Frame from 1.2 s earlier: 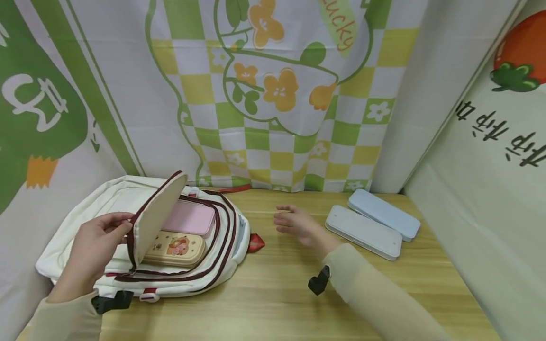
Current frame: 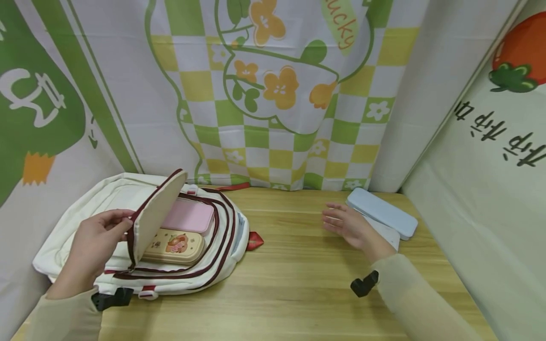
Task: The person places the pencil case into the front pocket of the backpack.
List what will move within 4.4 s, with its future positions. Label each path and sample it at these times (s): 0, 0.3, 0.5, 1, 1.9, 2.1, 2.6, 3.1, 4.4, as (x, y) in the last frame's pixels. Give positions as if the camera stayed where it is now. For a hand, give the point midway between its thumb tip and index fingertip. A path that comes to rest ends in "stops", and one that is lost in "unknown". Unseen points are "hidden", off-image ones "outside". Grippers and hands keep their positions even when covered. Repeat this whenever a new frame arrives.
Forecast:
white pencil case: (382, 233) (382, 233) (382, 233) (382, 233) (382, 233) (382, 233) (382, 233) (364, 233) (361, 233)
right hand: (329, 207) (343, 209) (353, 211) (371, 217) (395, 229) (397, 233) (399, 239) stops

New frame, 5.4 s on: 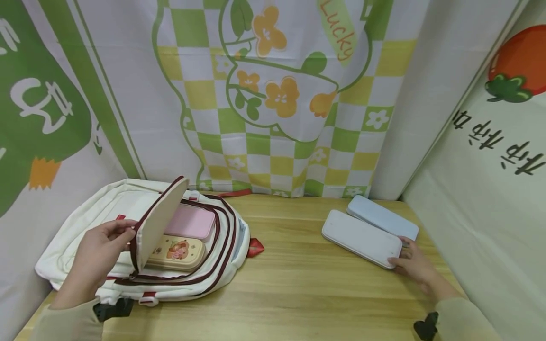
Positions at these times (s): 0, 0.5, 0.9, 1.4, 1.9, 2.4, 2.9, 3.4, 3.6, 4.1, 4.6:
white pencil case: (362, 239) (360, 236) (352, 235) (340, 235) (327, 236) (314, 232) (299, 231) (285, 233) (280, 233) (262, 237) (244, 238)
right hand: (396, 247) (394, 240) (387, 238) (376, 237) (367, 235) (354, 228) (339, 227) (327, 227) (321, 226) (303, 229) (286, 229)

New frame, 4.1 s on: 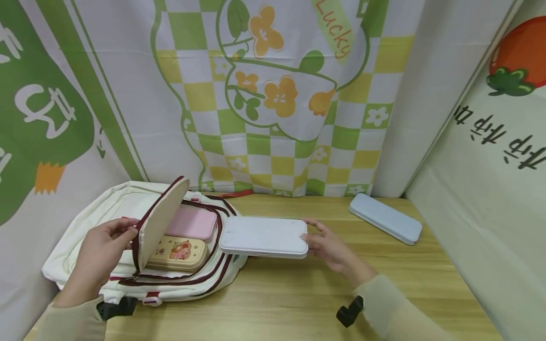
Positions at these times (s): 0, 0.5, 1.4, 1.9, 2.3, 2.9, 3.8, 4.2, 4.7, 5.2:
white pencil case: (264, 237) (246, 238) (218, 239) (208, 243) (200, 244) (193, 245) (182, 250) stops
left hand: (144, 224) (145, 225) (146, 224) (147, 224) (148, 225) (154, 224) (168, 228) stops
right hand: (304, 228) (288, 229) (261, 229) (251, 232) (244, 234) (237, 236) (216, 239) (216, 240) (213, 240) (208, 241)

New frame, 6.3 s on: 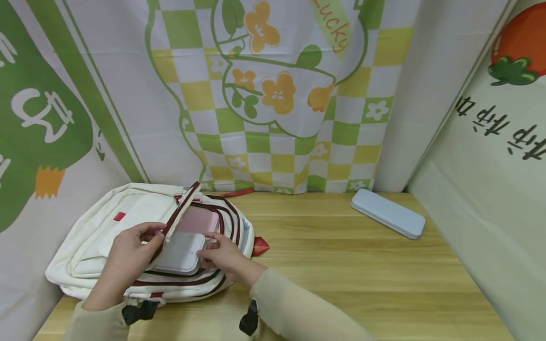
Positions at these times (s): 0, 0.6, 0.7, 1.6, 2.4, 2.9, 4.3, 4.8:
right hand: (205, 242) (222, 234) (226, 232) (273, 218) (316, 212) (350, 211) unknown

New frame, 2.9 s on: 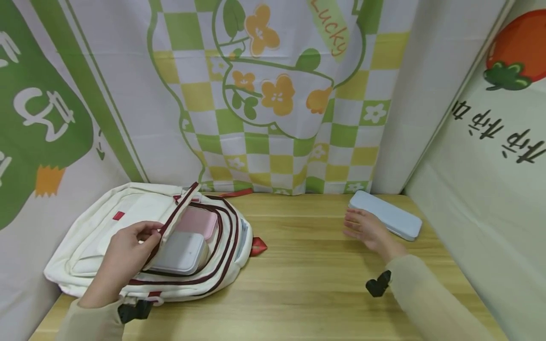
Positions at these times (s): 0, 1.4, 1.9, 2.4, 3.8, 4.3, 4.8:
light blue pencil case: (386, 215) (386, 215) (385, 215) (385, 215) (373, 224) (371, 224) (367, 224)

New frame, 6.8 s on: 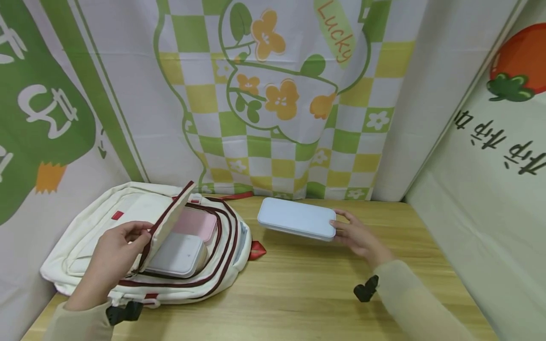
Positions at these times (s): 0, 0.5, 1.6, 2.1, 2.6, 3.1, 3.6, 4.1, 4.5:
light blue pencil case: (297, 219) (274, 217) (236, 219) (224, 224) (213, 226) (206, 225) (202, 223) (198, 224) (194, 224)
left hand: (158, 230) (158, 230) (159, 231) (158, 232) (158, 231) (161, 232) (168, 233) stops
right hand: (333, 216) (313, 212) (275, 214) (263, 216) (254, 219) (242, 218) (230, 216) (223, 216) (216, 219)

